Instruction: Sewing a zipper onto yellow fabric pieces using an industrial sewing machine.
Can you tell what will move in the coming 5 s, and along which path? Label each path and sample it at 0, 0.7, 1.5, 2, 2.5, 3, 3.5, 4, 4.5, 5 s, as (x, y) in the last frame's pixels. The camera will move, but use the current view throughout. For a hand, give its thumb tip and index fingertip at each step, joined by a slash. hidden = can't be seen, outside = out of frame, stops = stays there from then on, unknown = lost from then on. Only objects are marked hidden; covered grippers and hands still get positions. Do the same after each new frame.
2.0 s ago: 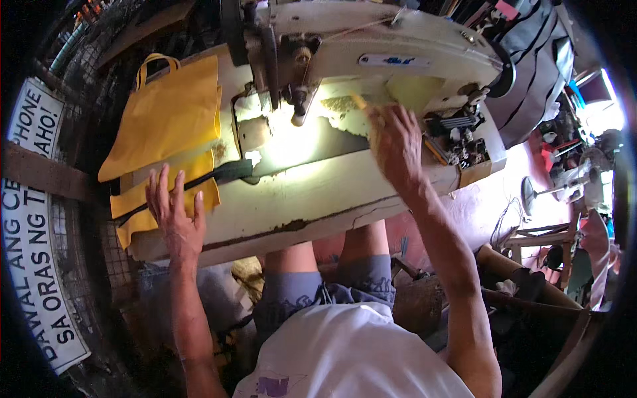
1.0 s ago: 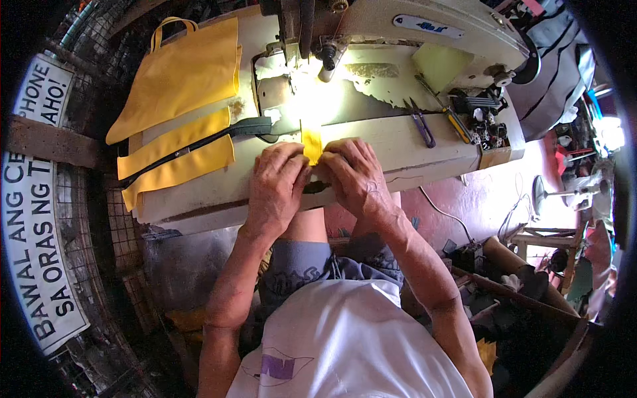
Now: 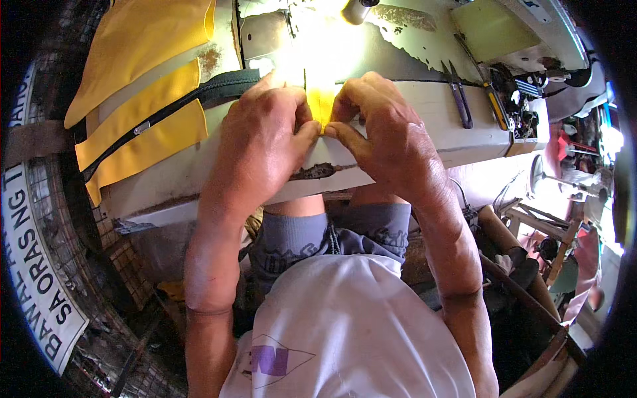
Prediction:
small yellow fabric strip: (320, 101) (320, 104) (320, 105) (318, 100) (333, 120) (330, 135) (340, 134) (345, 117) stops
left hand: (307, 122)/(292, 117) (310, 126)/(303, 122) (319, 174)/(321, 132) (319, 169)/(319, 124) (300, 155)/(303, 136) (299, 125)/(308, 114) (332, 144)/(330, 114) (342, 134)/(339, 100) (334, 135)/(340, 101) (335, 140)/(339, 102)
right hand: (339, 124)/(351, 117) (322, 184)/(321, 144) (343, 181)/(333, 144) (338, 177)/(331, 135) (360, 161)/(357, 137) (361, 187)/(351, 157) (363, 189)/(353, 158) (364, 149)/(363, 137) (353, 138)/(363, 131) (362, 134)/(376, 120)

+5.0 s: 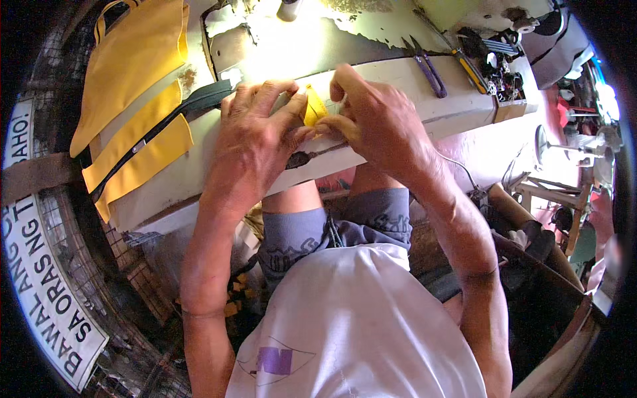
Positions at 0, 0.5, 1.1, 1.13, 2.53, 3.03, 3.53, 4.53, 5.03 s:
small yellow fabric strip: (315, 106) (317, 109) (316, 111) (317, 111) (280, 61) (274, 54) hidden hidden hidden
yellow fabric panel with black zipper: (141, 143) (141, 143) (141, 143) (141, 143) (133, 152) (151, 140) (160, 125) stops
left hand: (308, 131)/(305, 95) (312, 129)/(303, 95) (300, 136)/(304, 96) (302, 137)/(305, 97) (197, 114)/(197, 93) (226, 69)/(232, 47) (249, 100)/(261, 71) (251, 104)/(267, 75) (248, 106)/(264, 75)
right hand: (334, 122)/(345, 105) (324, 176)/(325, 141) (317, 175)/(323, 137) (318, 174)/(324, 137) (286, 117)/(287, 70) (283, 114)/(284, 71) (284, 112)/(285, 73) (298, 98)/(285, 64) (297, 99)/(286, 67)

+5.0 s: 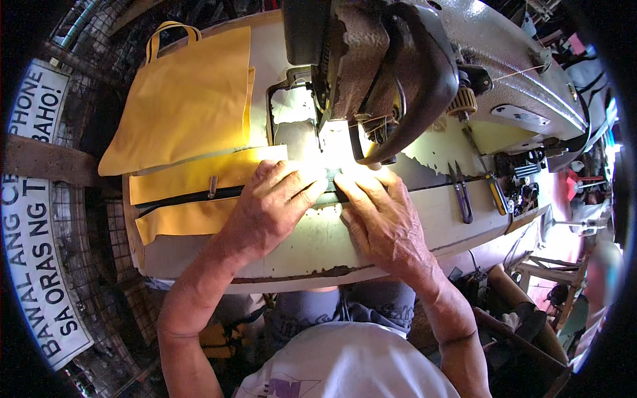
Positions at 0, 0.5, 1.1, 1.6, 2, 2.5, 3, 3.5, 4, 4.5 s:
small yellow fabric strip: hidden hidden (353, 176) (352, 167) (345, 166) (340, 167) stops
yellow fabric panel with black zipper: (212, 195) (212, 194) (205, 202) (201, 202) (201, 198) (202, 195) (204, 194) (208, 196) (214, 203) (214, 206)
left hand: (301, 205)/(324, 182) (312, 210)/(322, 186) (315, 216)/(324, 188) (316, 217)/(325, 188) (316, 219)/(327, 182) (313, 219)/(326, 187) (307, 223)/(324, 191) (299, 214)/(322, 188) (323, 190)/(326, 166) (324, 187)/(325, 171)
right hand: (348, 213)/(346, 181) (348, 214)/(345, 179) (376, 186)/(384, 175) (353, 180)/(358, 169) (352, 199)/(345, 182) (355, 194)/(346, 179) (351, 198)/(338, 184) (347, 192)/(337, 176) (348, 193)/(335, 174) (351, 186)/(343, 166)

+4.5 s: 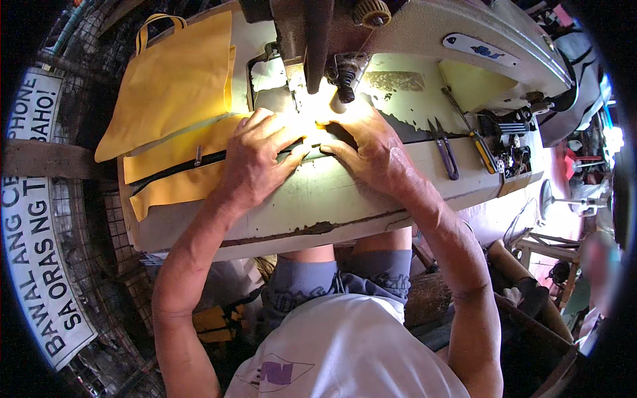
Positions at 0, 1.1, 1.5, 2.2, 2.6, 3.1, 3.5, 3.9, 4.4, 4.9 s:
yellow fabric panel with black zipper: (195, 163) (194, 163) (183, 154) stops
left hand: (304, 148)/(303, 132) (299, 153)/(312, 135) (281, 139)/(293, 121) (285, 138)/(293, 126) (283, 138)/(290, 123) (284, 137)/(295, 115) (283, 137)/(295, 118) (283, 134)/(295, 113) (285, 129)/(295, 107) (287, 122)/(293, 105)
right hand: (331, 146)/(321, 126) (330, 172)/(322, 141) (308, 171)/(310, 126) (340, 114)/(336, 103) (345, 115)/(347, 109) (344, 117)/(339, 106) (469, 141)/(473, 116) (527, 161)/(526, 145) (565, 35)/(564, 31) (547, 35)/(549, 43)

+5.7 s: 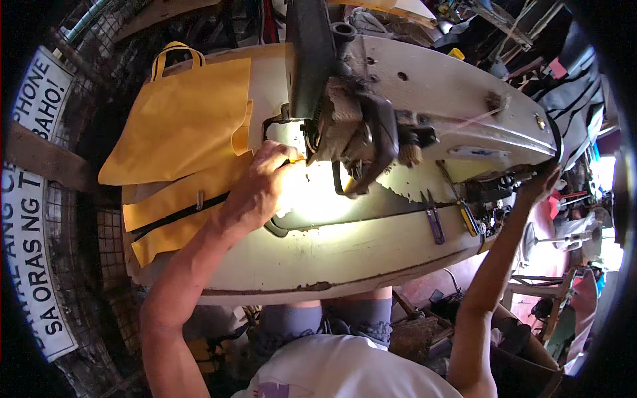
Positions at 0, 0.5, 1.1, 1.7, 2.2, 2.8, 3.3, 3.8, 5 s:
yellow fabric panel with black zipper: (196, 208) (213, 237) (240, 241) (291, 259) (292, 262) (293, 261) (293, 264) (291, 264) (280, 266)
left hand: (296, 187)/(304, 168) (279, 191)/(289, 180) (291, 193)/(306, 182) (288, 197)/(305, 182) (290, 198)/(299, 187) (289, 200)/(305, 186) (291, 210)/(306, 188) (290, 202)/(306, 182) (282, 200)/(286, 186)
right hand: (555, 162)/(551, 155) (452, 204)/(459, 188) (281, 264)/(279, 231) (308, 261)/(307, 215) (311, 259)/(306, 214) (312, 259)/(305, 213) (314, 253)/(309, 209) (319, 228)/(319, 185) (347, 188)/(345, 173)

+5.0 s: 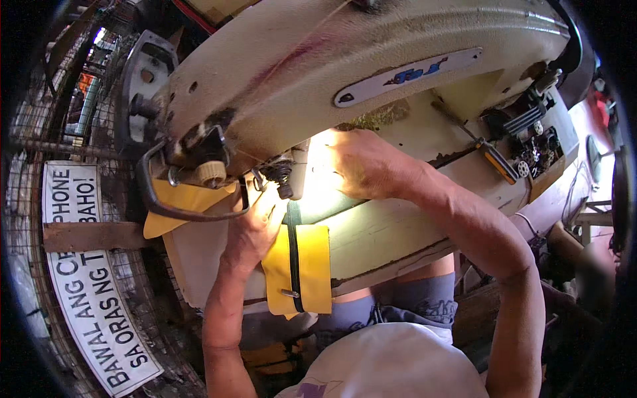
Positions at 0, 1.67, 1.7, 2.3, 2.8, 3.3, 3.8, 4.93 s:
yellow fabric panel with black zipper: (295, 269) (296, 269) (296, 269) (298, 269) (303, 266) (300, 260) (298, 258) (310, 251)
left hand: (281, 206)/(279, 192) (285, 206)/(287, 199) (286, 205)/(288, 199) (288, 199)/(289, 193) (285, 202)/(290, 186) (286, 206)/(293, 180) (284, 200)/(288, 176) (283, 190)/(287, 164)
right hand: (334, 174)/(325, 160) (331, 186)/(334, 182) (331, 186)/(334, 182) (326, 200)/(312, 180) (324, 200)/(304, 183) (323, 200)/(304, 178) (456, 164)/(441, 144) (539, 0)/outside

